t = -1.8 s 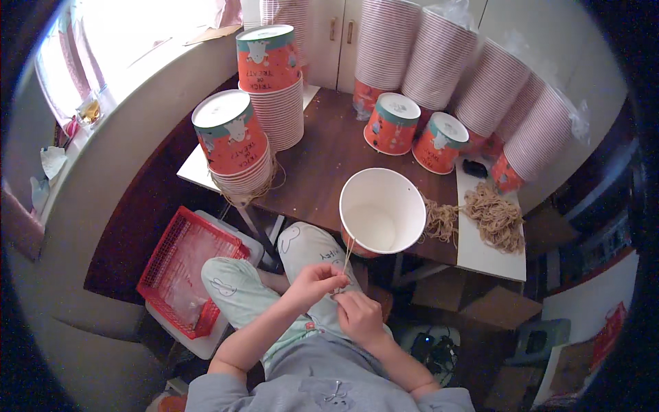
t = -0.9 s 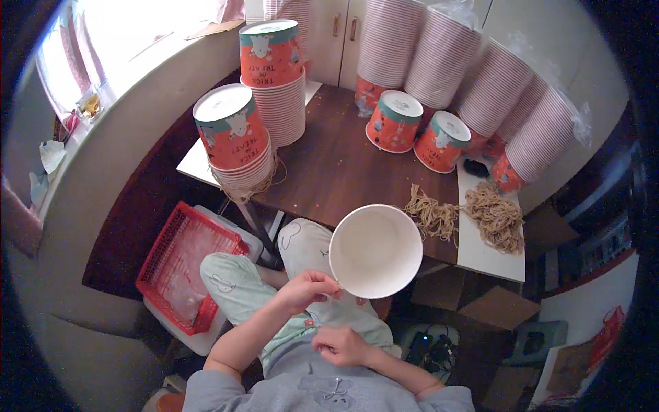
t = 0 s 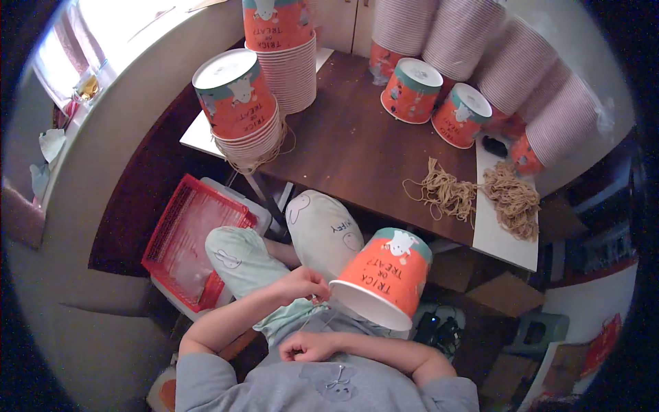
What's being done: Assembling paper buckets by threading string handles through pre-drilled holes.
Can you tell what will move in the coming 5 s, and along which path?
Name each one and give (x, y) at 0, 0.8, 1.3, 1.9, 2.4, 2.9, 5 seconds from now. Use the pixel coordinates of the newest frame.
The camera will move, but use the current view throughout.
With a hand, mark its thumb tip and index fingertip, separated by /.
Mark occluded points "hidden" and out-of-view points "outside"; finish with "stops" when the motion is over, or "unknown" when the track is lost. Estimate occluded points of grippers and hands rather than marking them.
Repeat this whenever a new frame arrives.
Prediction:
orange paper bucket: (384, 278) (392, 292) (397, 286) (340, 139) (386, 174) (388, 208) (381, 207)
piece of brown twine: (312, 314) (332, 317) (361, 297) (415, 254) (457, 255) (421, 263) (344, 244)
left hand: (328, 293)/(326, 297) (338, 319)/(334, 308) (367, 313)/(396, 291) (293, 165)/(281, 127) (364, 212)/(346, 180) (379, 259)/(365, 245) (345, 251)/(341, 238)
right hand: (294, 363)/(292, 362) (288, 369)/(290, 367) (284, 366)/(286, 362) (442, 351)/(433, 350) (518, 303)/(535, 280) (390, 205)/(382, 199) (395, 212)/(378, 208)

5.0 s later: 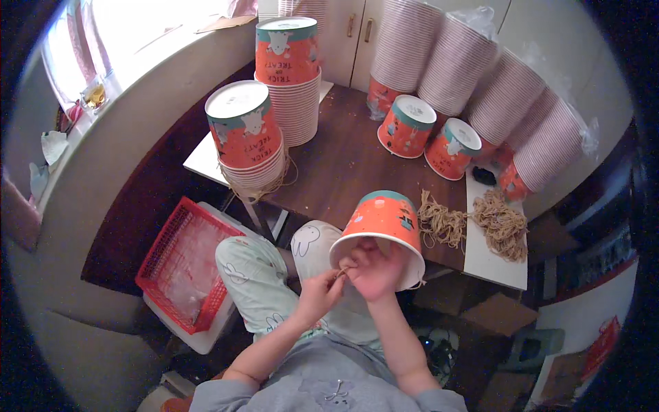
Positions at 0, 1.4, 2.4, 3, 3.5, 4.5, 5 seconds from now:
orange paper bucket: (379, 237) (395, 239) (395, 240) (392, 239) (396, 241) (430, 226) (430, 226)
piece of brown twine: (345, 271) (337, 258) (337, 257) (319, 250) (290, 254) (371, 202) (379, 205)
left hand: (345, 278)/(341, 266) (324, 257)/(332, 247) (325, 259)/(329, 251) (302, 252)/(301, 254) (259, 232)/(262, 230) (367, 186)/(364, 185) (375, 206)/(371, 210)
right hand: (393, 241)/(377, 238) (340, 266)/(340, 262) (334, 260)/(335, 252) (318, 269)/(328, 248) (323, 266)/(331, 254) (382, 197)/(385, 193) (385, 196)/(386, 194)

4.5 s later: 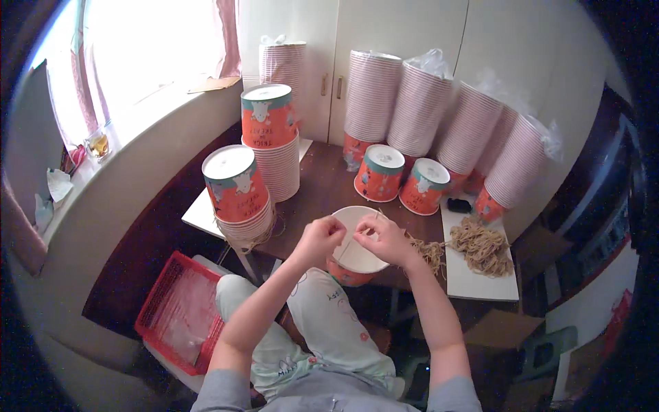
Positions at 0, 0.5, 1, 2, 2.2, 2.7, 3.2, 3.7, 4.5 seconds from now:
left hand: (343, 230)/(342, 230) (352, 246)/(349, 250) (348, 248)/(351, 252) (348, 249)/(343, 246) (344, 242)/(340, 244) (342, 264)/(339, 256) (347, 265)/(344, 259) (338, 252)/(340, 246) (344, 255)/(348, 255)
right hand: (355, 237)/(359, 234) (359, 236)/(361, 235) (358, 252)/(361, 248) (353, 258)/(353, 252) stops

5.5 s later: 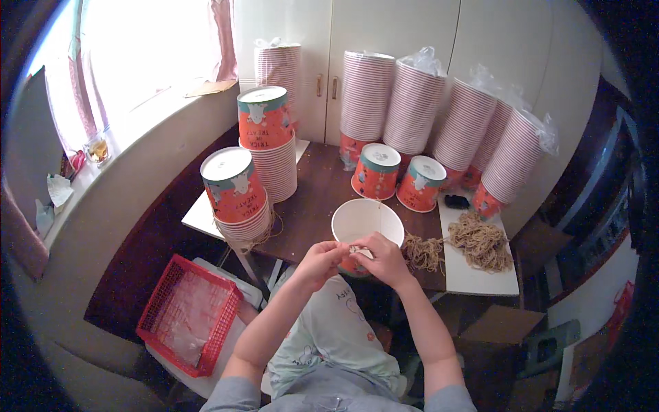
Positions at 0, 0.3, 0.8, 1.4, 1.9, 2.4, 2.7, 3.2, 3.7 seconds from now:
piece of brown twine: (354, 248) (350, 246) (358, 244) (352, 243) (354, 247) (357, 244) (357, 245) (359, 248) (360, 232)
left hand: (345, 244)/(349, 249) (345, 244)/(348, 248) (352, 254)/(356, 241) (346, 239)/(348, 231) (350, 254)/(350, 247) (353, 246)/(350, 244) (352, 244)/(350, 243) (350, 250)/(349, 247) (358, 240)/(354, 234)
right hand: (356, 254)/(356, 243) (354, 253)/(353, 246) (361, 243)/(361, 240) (360, 249)/(360, 245) (361, 244)/(363, 242) (361, 244)/(363, 241) (363, 244)/(364, 242) (365, 245)/(366, 242) (361, 223)/(363, 216)

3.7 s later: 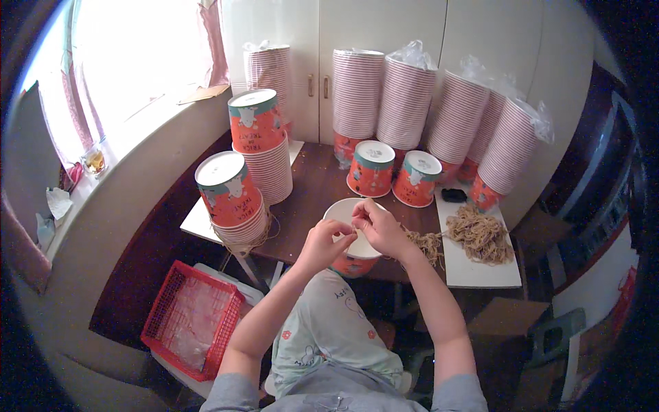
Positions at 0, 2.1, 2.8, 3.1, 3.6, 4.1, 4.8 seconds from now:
piece of brown twine: (355, 230) (349, 251) (346, 252) (345, 248) (346, 249) (343, 241) (348, 238)
left hand: (354, 239)/(350, 232) (343, 250)/(342, 247) (338, 248)/(338, 248) (342, 249)/(340, 247) (340, 249)/(339, 247) (338, 250)/(337, 242) (346, 253)/(343, 248)
right hand: (356, 221)/(357, 214) (345, 256)/(351, 253) (345, 256)/(350, 257) (347, 252)/(347, 250) (348, 254)/(349, 248) (350, 248)/(345, 239) (351, 239)/(347, 233)

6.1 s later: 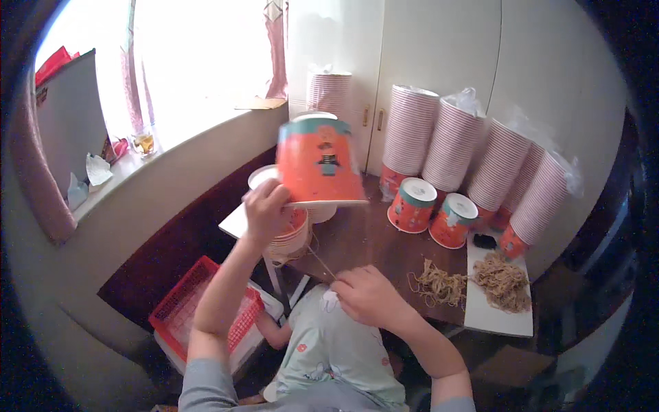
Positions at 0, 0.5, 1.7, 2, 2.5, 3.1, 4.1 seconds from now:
orange paper bucket: (320, 163) (270, 156) (280, 196) stops
piece of brown twine: (320, 261) (277, 217) (300, 247) stops
orange paper bucket: (412, 206) (412, 206) (415, 201) (409, 205) (397, 226) (385, 224) (388, 214)
left hand: (287, 199)/(282, 199) (251, 187)/(247, 190) (283, 205)/(278, 187) (348, 213)/(346, 198) (364, 230)/(363, 213) (354, 238)/(354, 221) (363, 246)/(353, 223)
right hand: (343, 299)/(339, 290) (289, 249)/(284, 240) (405, 214)/(411, 198) (418, 210)/(421, 202) (430, 224)/(422, 223) (425, 243)/(424, 236) (399, 267)/(401, 256)

